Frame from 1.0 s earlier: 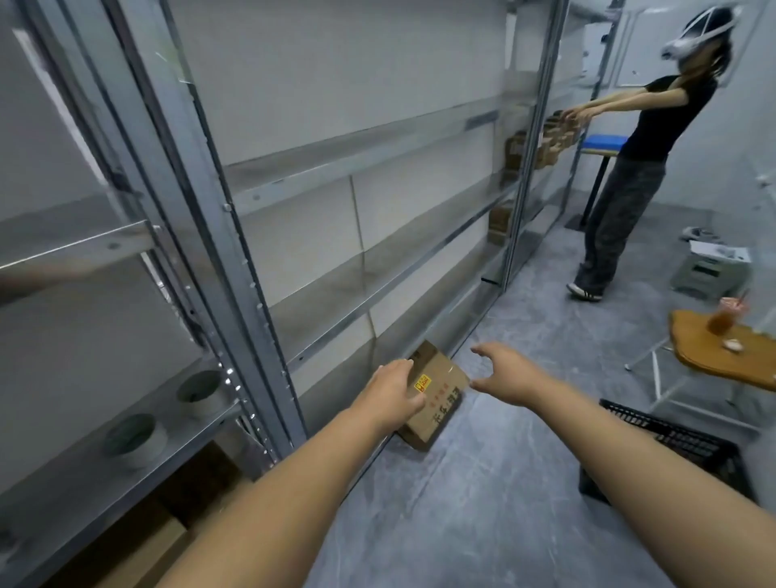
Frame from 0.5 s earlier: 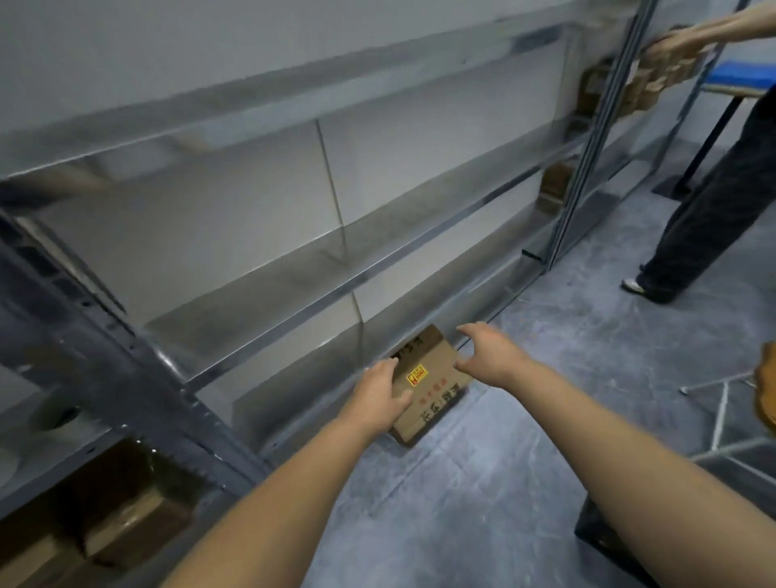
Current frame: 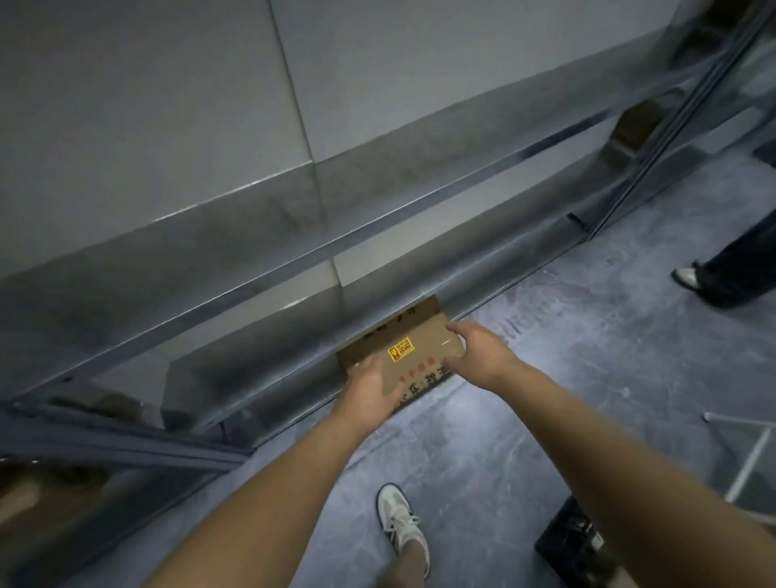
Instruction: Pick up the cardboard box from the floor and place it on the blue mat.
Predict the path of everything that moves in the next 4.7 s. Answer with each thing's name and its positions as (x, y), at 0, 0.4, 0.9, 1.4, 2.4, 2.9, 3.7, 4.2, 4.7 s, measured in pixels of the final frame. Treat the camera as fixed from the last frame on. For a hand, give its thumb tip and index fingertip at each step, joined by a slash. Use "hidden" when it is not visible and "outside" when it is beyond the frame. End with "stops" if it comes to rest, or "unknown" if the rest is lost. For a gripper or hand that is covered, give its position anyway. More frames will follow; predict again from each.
cardboard box with yellow fragile sticker: (404, 358) (404, 358) (400, 352) (406, 367) outside outside hidden hidden hidden
left hand: (405, 383)/(390, 351) (396, 376)/(389, 367) (358, 376)/(350, 376) (353, 391)/(351, 393) outside unknown
right hand: (442, 359)/(448, 321) (453, 339)/(455, 319) (447, 330)/(455, 321) (449, 340)/(457, 335) outside/(146, 586) outside unknown

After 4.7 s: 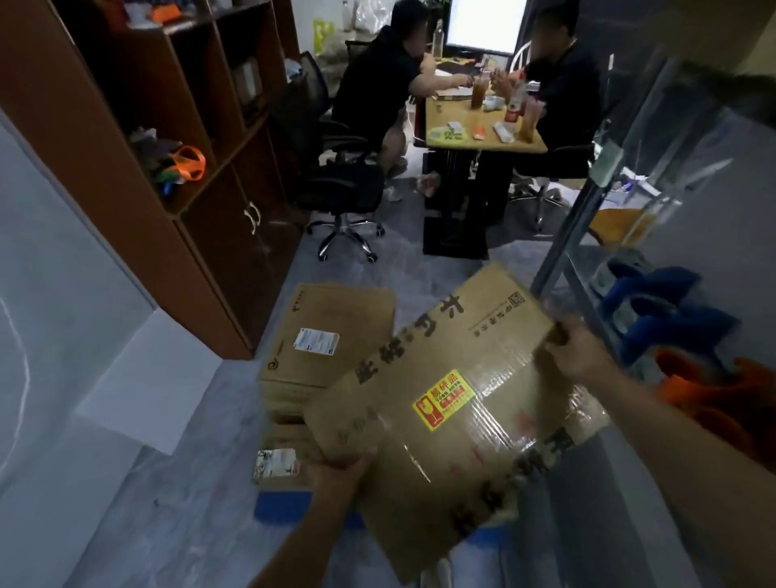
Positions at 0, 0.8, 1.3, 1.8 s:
cardboard box with yellow fragile sticker: (451, 410) (448, 359) (448, 358) (449, 339)
left hand: (383, 455)/(339, 450) (448, 405)/(425, 439) (447, 407)/(426, 432) (415, 350)/(416, 347)
right hand: (548, 345)/(549, 325) (434, 301)/(440, 289) (437, 333)/(443, 311) (434, 348)/(441, 323)

